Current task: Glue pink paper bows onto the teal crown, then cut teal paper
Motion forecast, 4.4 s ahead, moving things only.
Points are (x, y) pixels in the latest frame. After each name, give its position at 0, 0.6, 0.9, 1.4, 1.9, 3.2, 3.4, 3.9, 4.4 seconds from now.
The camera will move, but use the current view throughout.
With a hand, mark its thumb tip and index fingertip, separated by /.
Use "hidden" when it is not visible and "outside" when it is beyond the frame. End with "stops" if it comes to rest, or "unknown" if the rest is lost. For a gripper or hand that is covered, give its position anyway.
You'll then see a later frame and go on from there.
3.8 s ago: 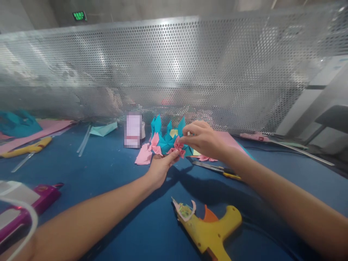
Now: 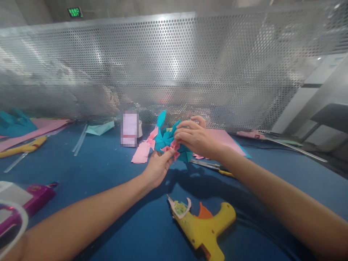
left hand: (176, 148)/(172, 145) (176, 147)/(172, 147) (175, 148)/(171, 147) (175, 148)/(171, 146) (176, 147)/(171, 147) (175, 148)/(167, 151) (175, 147)/(168, 150) stops

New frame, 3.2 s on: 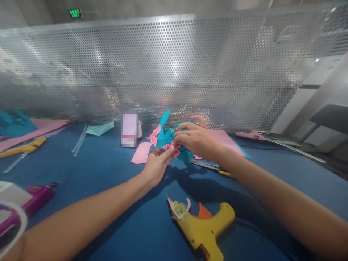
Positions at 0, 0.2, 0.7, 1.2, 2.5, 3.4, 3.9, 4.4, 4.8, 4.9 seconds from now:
teal paper crown: (172, 139) (172, 139) (172, 140) (172, 139) (171, 139) (173, 137) (174, 137) (180, 139) stops
pink paper bow: (173, 148) (173, 149) (173, 149) (173, 149) (168, 145) (170, 143) (170, 144) (166, 135) (164, 138) (163, 138)
left hand: (174, 148)/(167, 151) (175, 148)/(168, 150) (175, 148)/(169, 150) (175, 148)/(170, 149) (172, 146)/(167, 146) (178, 153)/(173, 154) (183, 158)/(181, 159) (172, 148)/(170, 148) (161, 141)/(167, 143) (162, 141)/(168, 143)
right hand: (177, 140)/(176, 144) (177, 141)/(177, 145) (177, 141)/(175, 145) (177, 140)/(176, 145) (182, 132)/(177, 134) (196, 121)/(191, 126) (198, 118)/(188, 119) (191, 125)/(187, 131) (188, 131)/(184, 136) (188, 132)/(184, 137)

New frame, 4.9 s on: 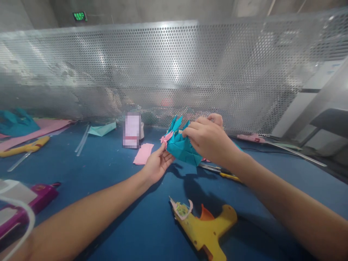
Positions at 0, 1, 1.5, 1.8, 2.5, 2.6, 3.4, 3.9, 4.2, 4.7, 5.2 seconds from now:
yellow hot glue gun: (205, 229) (205, 229) (205, 229) (204, 229) (210, 177) (210, 175) (204, 173) (209, 169) (212, 165) (211, 168) (209, 172)
pink paper bow: (166, 139) (165, 140) (158, 136) (158, 136) (159, 142) (160, 143) (160, 143) (161, 143) (161, 144) (160, 144) (159, 143)
left hand: (165, 143)/(171, 144) (160, 140)/(169, 144) (175, 151)/(173, 145) (174, 150)/(171, 145) (180, 157)/(170, 156) (180, 158)/(171, 156) (180, 159)/(171, 158) (183, 160)/(175, 157) (182, 161)/(176, 157) (182, 159)/(175, 155) (181, 159)/(172, 157)
right hand: (191, 134)/(187, 139) (208, 177)/(201, 175) (211, 214)/(199, 195) (236, 234)/(192, 209) (211, 187)/(208, 187) (209, 187)/(207, 187) (203, 183)/(206, 190) (204, 179)/(211, 187) (206, 175)/(213, 188) (206, 178)/(213, 189) (206, 181)/(212, 189)

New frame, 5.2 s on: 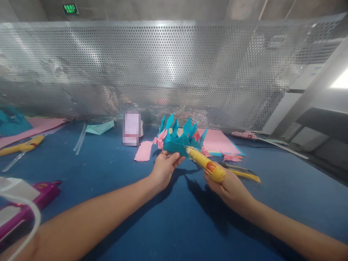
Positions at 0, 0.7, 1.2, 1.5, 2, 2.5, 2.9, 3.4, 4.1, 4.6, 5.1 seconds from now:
yellow hot glue gun: (208, 165) (205, 168) (206, 169) (203, 168) (203, 170) (205, 172) (204, 189) (210, 201) (213, 209) stops
left hand: (182, 153)/(173, 153) (181, 152)/(173, 151) (183, 152)/(172, 152) (185, 153)/(178, 152) (185, 153)/(175, 152) (182, 152)/(172, 151) (176, 148)/(170, 147) (168, 144)/(170, 144) (171, 144)/(167, 147) (172, 146)/(167, 147) (173, 146)/(170, 147)
right hand: (206, 173)/(211, 180) (205, 175)/(209, 182) (205, 177)/(211, 184) (204, 176)/(209, 182) (205, 179)/(210, 184) (207, 179)/(201, 174) (206, 193)/(203, 183) (217, 209)/(210, 196) (217, 159)/(210, 157) (209, 154)/(204, 157) (210, 154)/(206, 159)

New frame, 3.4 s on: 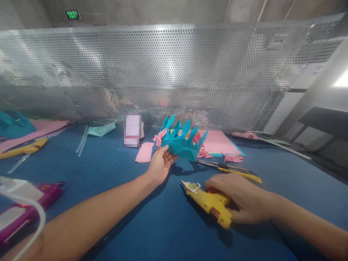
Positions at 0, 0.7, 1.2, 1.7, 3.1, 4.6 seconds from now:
yellow hot glue gun: (211, 202) (214, 209) stops
pink paper bow: (204, 153) (204, 153) (206, 154) (208, 155) (187, 143) (184, 146)
left hand: (169, 145)/(170, 145) (171, 145)/(168, 148) (173, 147)/(168, 149) (173, 147)/(170, 148) (180, 150)/(177, 149) (185, 151)/(181, 151)
right hand: (218, 210)/(210, 197) (217, 160)/(211, 158) (210, 155)/(205, 158) (210, 155)/(206, 160) (194, 149)/(191, 149) (187, 153)/(188, 152)

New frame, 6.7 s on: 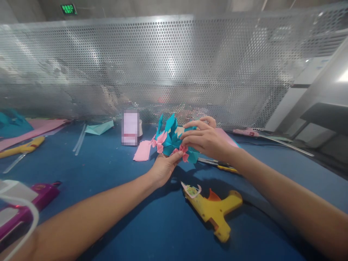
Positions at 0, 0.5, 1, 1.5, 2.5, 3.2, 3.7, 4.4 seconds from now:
left hand: (185, 151)/(182, 149) (185, 151)/(182, 152) (185, 151)/(182, 152) (185, 152)/(182, 151) (186, 152)/(184, 151) (186, 152)/(184, 150) (186, 153)/(184, 151) (190, 157)/(185, 148)

